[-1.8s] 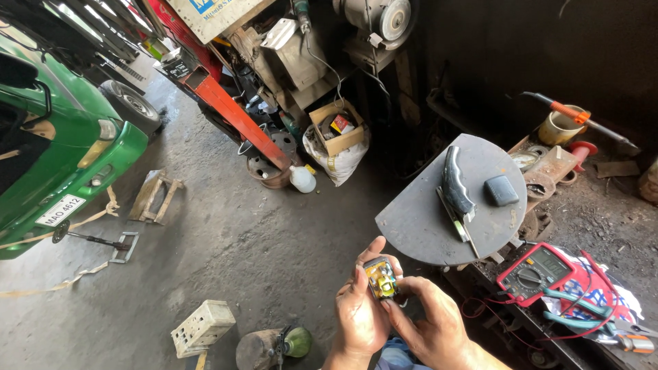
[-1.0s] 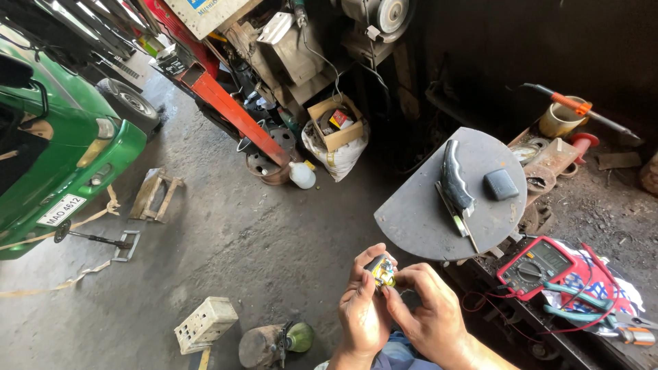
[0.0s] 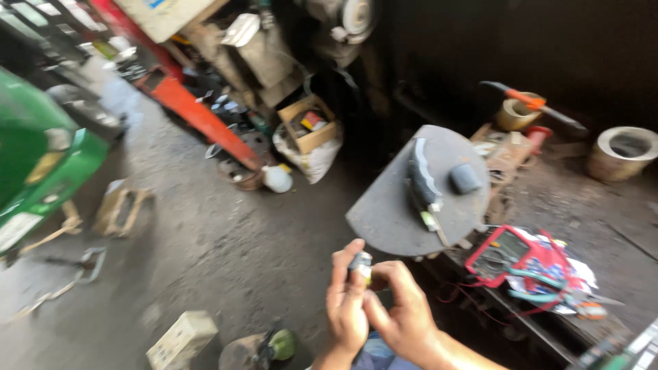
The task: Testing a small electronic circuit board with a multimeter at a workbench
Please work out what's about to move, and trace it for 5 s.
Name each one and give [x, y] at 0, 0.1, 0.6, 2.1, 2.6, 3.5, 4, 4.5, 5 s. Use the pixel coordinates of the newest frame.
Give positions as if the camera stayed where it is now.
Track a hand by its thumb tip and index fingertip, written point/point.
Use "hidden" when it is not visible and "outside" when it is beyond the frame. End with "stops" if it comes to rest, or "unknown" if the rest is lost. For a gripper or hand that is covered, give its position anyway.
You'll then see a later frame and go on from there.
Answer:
small green and yellow circuit board: [364, 268] [368, 264] [380, 243] [353, 213] [349, 237] [331, 260] [330, 264] [335, 263] [338, 260]
open black charger casing: [357, 265] [357, 261] [375, 239] [349, 211] [345, 237] [328, 261] [327, 264] [331, 264] [335, 261]
thin metal hacksaw blade: [434, 221] [434, 221] [438, 225] [392, 247] [349, 254] [323, 289] [321, 293] [327, 289] [381, 313]
left hand: [357, 273]/[358, 245] [363, 271]/[352, 239] [377, 231]/[385, 219] [368, 215]/[365, 206] [332, 210]/[361, 215] [310, 235]/[335, 235] [311, 239]/[334, 240] [315, 240]/[341, 239] [315, 234]/[344, 235]
right hand: [366, 293]/[368, 276] [374, 298]/[377, 272] [441, 255]/[453, 246] [444, 280]/[453, 268] [381, 275]/[373, 262] [353, 305]/[353, 296] [354, 317]/[348, 302] [356, 311]/[350, 298] [365, 292]/[360, 283]

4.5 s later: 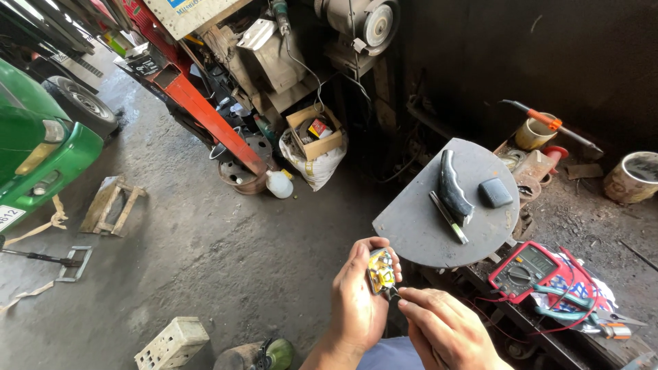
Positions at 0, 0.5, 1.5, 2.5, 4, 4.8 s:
small green and yellow circuit board: [380, 271] [381, 268] [389, 271] [389, 273] [399, 286] [388, 276]
open black charger casing: [376, 272] [377, 269] [384, 269] [384, 270] [388, 269] [380, 258]
thin metal hacksaw blade: [399, 297] [459, 326] [452, 330] [464, 312] [446, 249] [431, 289]
left hand: [361, 246]/[386, 247] [357, 241]/[386, 243] [365, 242]/[399, 247] [376, 242]/[404, 253] [388, 286]/[409, 253] [367, 253]/[392, 240]
right hand: [408, 322]/[401, 307] [414, 302]/[410, 293] [417, 293]/[408, 276] [417, 281]/[405, 270] [457, 270]/[443, 252] [391, 294]/[402, 268]

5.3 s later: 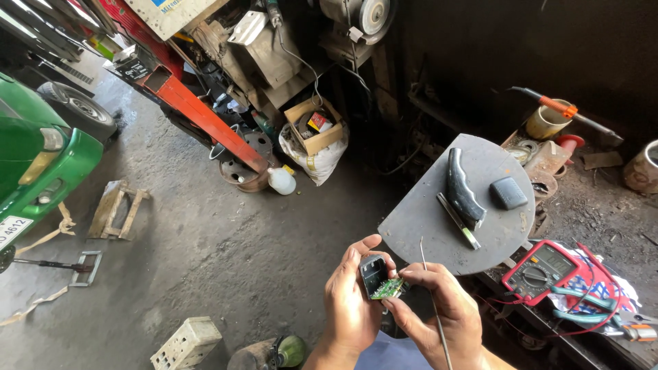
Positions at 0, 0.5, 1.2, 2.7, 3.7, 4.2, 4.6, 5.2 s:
small green and yellow circuit board: [389, 289] [391, 291] [394, 286] [387, 295] [384, 302] stops
open black charger casing: [373, 274] [372, 276] [374, 279] [361, 285] [352, 281] [351, 284] stops
thin metal hacksaw blade: [436, 308] [446, 306] [453, 305] [458, 315] [445, 322] stops
left hand: [352, 250]/[378, 243] [357, 281]/[369, 247] [361, 285]/[368, 248] [341, 280]/[357, 250] [325, 257]/[355, 246] [324, 258]/[355, 250] stops
right hand: [387, 302]/[403, 276] [403, 314]/[413, 283] [407, 304]/[412, 272] [407, 312]/[413, 285] [400, 326]/[413, 300] stops

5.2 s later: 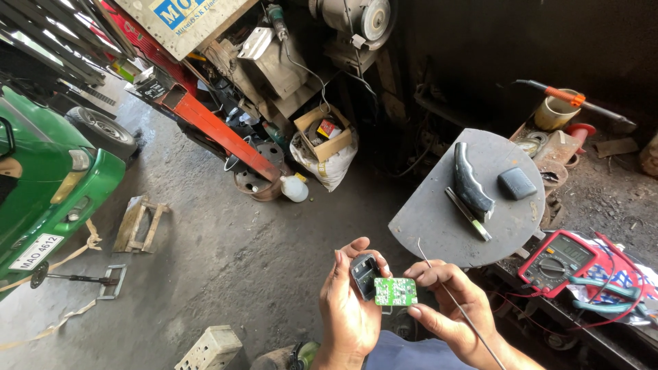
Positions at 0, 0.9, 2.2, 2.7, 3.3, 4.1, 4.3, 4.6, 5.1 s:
small green and yellow circuit board: [396, 292] [400, 292] [415, 289] [415, 285] stops
open black charger casing: [364, 275] [373, 282] [384, 286] [384, 283] [387, 282] [387, 285] [386, 286] [384, 285] [384, 279]
thin metal hacksaw blade: [458, 306] [466, 307] [482, 296] stops
left hand: [336, 252]/[366, 244] [350, 271]/[368, 251] [356, 272]/[378, 255] [355, 270]/[378, 252] [362, 271]/[380, 252] [363, 273]/[380, 255] [361, 273]/[380, 256] [358, 267]/[379, 256] [356, 257]/[384, 255]
right hand: [414, 312]/[422, 287] [421, 305]/[426, 284] [435, 294]/[434, 273] stops

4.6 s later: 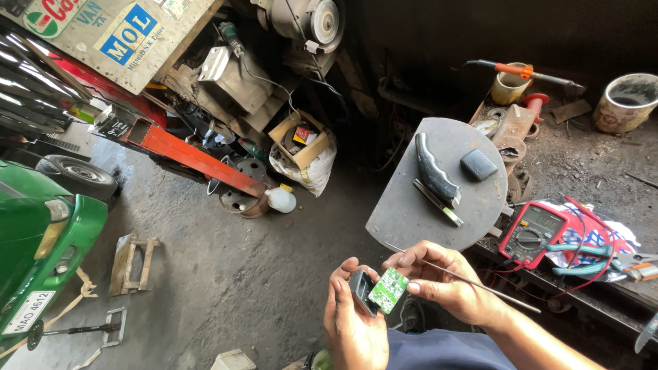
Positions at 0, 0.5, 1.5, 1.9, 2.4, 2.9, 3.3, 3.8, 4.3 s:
small green and yellow circuit board: [389, 290] [388, 286] [440, 245] [441, 244] [441, 242] [437, 237] [401, 240] [412, 278] [422, 313]
open black charger casing: [363, 292] [362, 285] [415, 229] [419, 228] [418, 229] [412, 226] [376, 232] [383, 269] [389, 303]
thin metal hacksaw blade: [463, 279] [462, 282] [491, 263] [517, 292] [477, 165] [469, 169] [476, 177] stops
left hand: [333, 279]/[355, 263] [331, 269]/[359, 261] [425, 233]/[424, 217] [433, 238]/[430, 219] [430, 238]/[426, 219] [421, 234]/[419, 217] [383, 236]/[384, 219] unknown
right hand: [411, 289]/[406, 268] [409, 288]/[406, 267] [454, 256]/[462, 243] [494, 242]/[493, 220] [469, 178]/[490, 190] [477, 182]/[477, 182] [498, 220]/[502, 222] [473, 285]/[473, 273] [405, 306]/[401, 303]

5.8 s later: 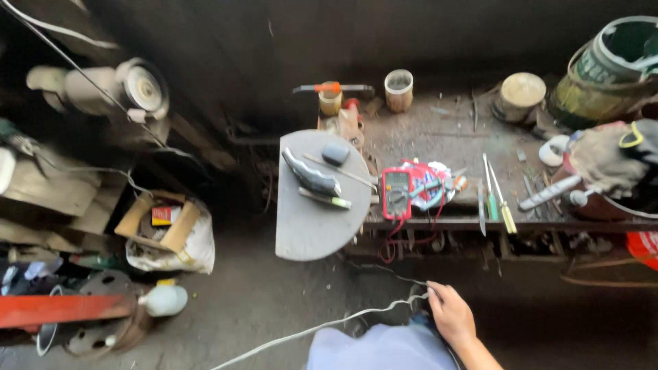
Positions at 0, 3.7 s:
thin charger cable: [396, 303] [336, 258]
left hand: [278, 262]/[288, 264] [213, 261]/[233, 249]
right hand: [430, 295]/[427, 287] [609, 341]/[591, 323]

